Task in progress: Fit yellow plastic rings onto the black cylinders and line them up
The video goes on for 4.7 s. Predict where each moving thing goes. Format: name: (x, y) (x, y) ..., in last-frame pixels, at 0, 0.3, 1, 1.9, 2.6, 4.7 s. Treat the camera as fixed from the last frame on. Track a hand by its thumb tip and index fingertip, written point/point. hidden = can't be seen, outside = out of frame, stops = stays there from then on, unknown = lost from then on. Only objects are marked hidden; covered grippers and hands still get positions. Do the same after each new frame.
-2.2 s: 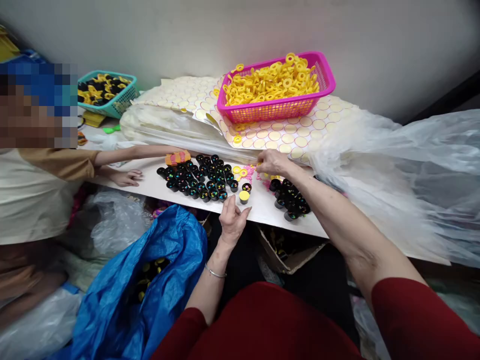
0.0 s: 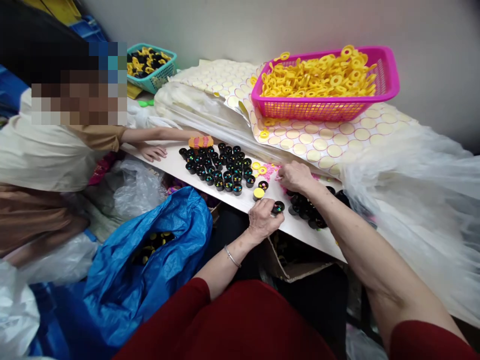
black cylinder: (278, 208) (279, 207) (278, 212) (286, 220) (285, 220) (281, 222)
left hand: (276, 210)/(275, 207) (276, 210)/(276, 208) (275, 214)/(278, 210) (285, 224)/(285, 217) (285, 223)/(284, 218) (283, 223)/(281, 222)
right hand: (284, 177)/(282, 179) (279, 178)/(276, 178) (303, 230)/(295, 230) (300, 226)/(297, 227) (290, 221)/(288, 221) (284, 213)/(288, 227)

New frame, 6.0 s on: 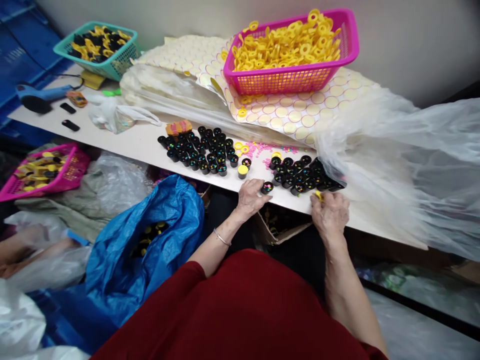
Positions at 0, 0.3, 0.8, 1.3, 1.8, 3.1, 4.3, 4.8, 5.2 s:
yellow plastic ring with tab: (319, 196) (297, 214) (266, 207) (268, 186) (269, 188) (265, 192) (322, 280) (314, 277) (296, 263)
left hand: (272, 196)/(267, 183) (281, 211)/(278, 206) (272, 202)/(270, 204) (262, 181)/(264, 188) (269, 180)/(271, 184) (269, 180)/(271, 185) (319, 281)/(315, 269) (311, 286)/(317, 267) (300, 276)/(299, 261)
right hand: (314, 196)/(316, 197) (301, 206)/(301, 207) (268, 211)/(265, 203) (268, 188)/(269, 186) (272, 183)/(270, 186) (267, 178)/(268, 187) (318, 292)/(310, 254) (309, 282)/(304, 261) (291, 267)/(287, 248)

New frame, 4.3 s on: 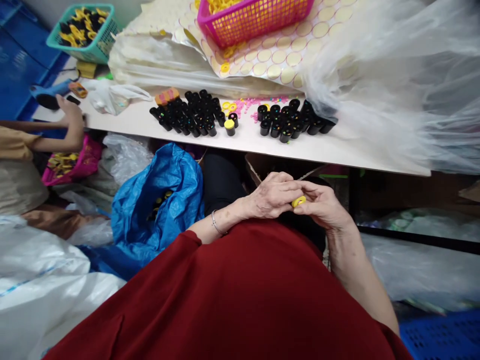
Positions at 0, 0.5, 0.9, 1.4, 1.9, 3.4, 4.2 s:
yellow plastic ring with tab: (299, 201) (294, 203) (280, 197) (278, 170) (274, 176) hidden hidden
black cylinder: (233, 119) (233, 119) (233, 119) (233, 119) (233, 119) (234, 120) (242, 128)
left hand: (299, 205)/(298, 200) (294, 214)/(301, 199) (287, 211)/(286, 200) (253, 152)/(254, 144) (279, 185)/(277, 169) (241, 124)/(235, 117) (245, 132)/(243, 124)
right hand: (293, 209)/(290, 184) (287, 205)/(286, 193) (273, 198)/(272, 187) (268, 172)/(274, 157) (269, 172)/(270, 167) (277, 144)/(277, 146) (234, 105)/(234, 109)

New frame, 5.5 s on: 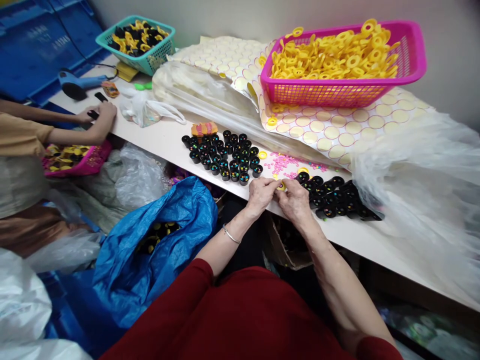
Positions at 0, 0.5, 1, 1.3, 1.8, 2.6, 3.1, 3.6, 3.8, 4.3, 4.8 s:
black cylinder: (279, 191) (276, 190) (275, 191) (277, 209) hidden hidden hidden hidden hidden hidden hidden
yellow plastic ring with tab: (281, 186) (276, 185) (275, 188) (278, 202) (300, 254) (304, 270) (295, 242) hidden hidden hidden hidden
black cylinder: (257, 171) (257, 171) (257, 171) (257, 171) (257, 171) (257, 171) (257, 171) (267, 171) (276, 179) (270, 182) (265, 187)
right hand: (279, 189)/(278, 189) (281, 181)/(278, 185) (278, 179)/(277, 184) (284, 199)/(284, 199) (318, 250)/(299, 243) (305, 284)/(292, 256) (293, 241)/(296, 231) (318, 195)/(314, 199) (299, 169)/(295, 174) (280, 174)/(275, 174) (275, 188)/(273, 192)

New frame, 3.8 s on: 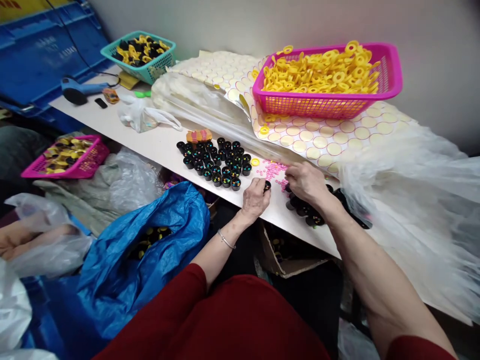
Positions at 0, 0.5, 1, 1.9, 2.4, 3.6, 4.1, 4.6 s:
black cylinder: (267, 186) (262, 189) (256, 194) stops
left hand: (267, 188)/(268, 184) (264, 193)/(263, 186) (255, 198)/(256, 192) (257, 198)/(256, 193) (262, 202)/(261, 194) stops
right hand: (288, 177)/(285, 181) (272, 181)/(267, 181) (266, 195)/(264, 199) (272, 220)/(264, 215) (270, 206)/(267, 207) (294, 172)/(295, 173) (288, 176)/(294, 170) (291, 176)/(291, 168)

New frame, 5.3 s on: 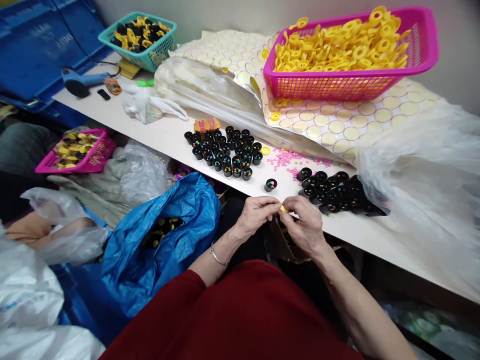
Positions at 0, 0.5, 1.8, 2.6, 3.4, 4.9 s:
black cylinder: (271, 185) (271, 185) (273, 185) (338, 269) hidden hidden
yellow plastic ring with tab: (283, 208) (272, 210) (273, 180) (349, 268) (356, 317) hidden
black cylinder: (247, 173) (247, 173) (247, 173) (247, 173) (247, 173) (267, 181)
left hand: (283, 204)/(282, 204) (273, 206)/(270, 201) (273, 175)/(274, 179) (352, 277)/(344, 256) (340, 304)/(333, 297) (268, 185)/(263, 188)
right hand: (281, 207)/(284, 212) (270, 214)/(270, 207) (271, 170)/(270, 179) (359, 277)/(335, 247) (340, 313)/(332, 281) (274, 167)/(274, 167)

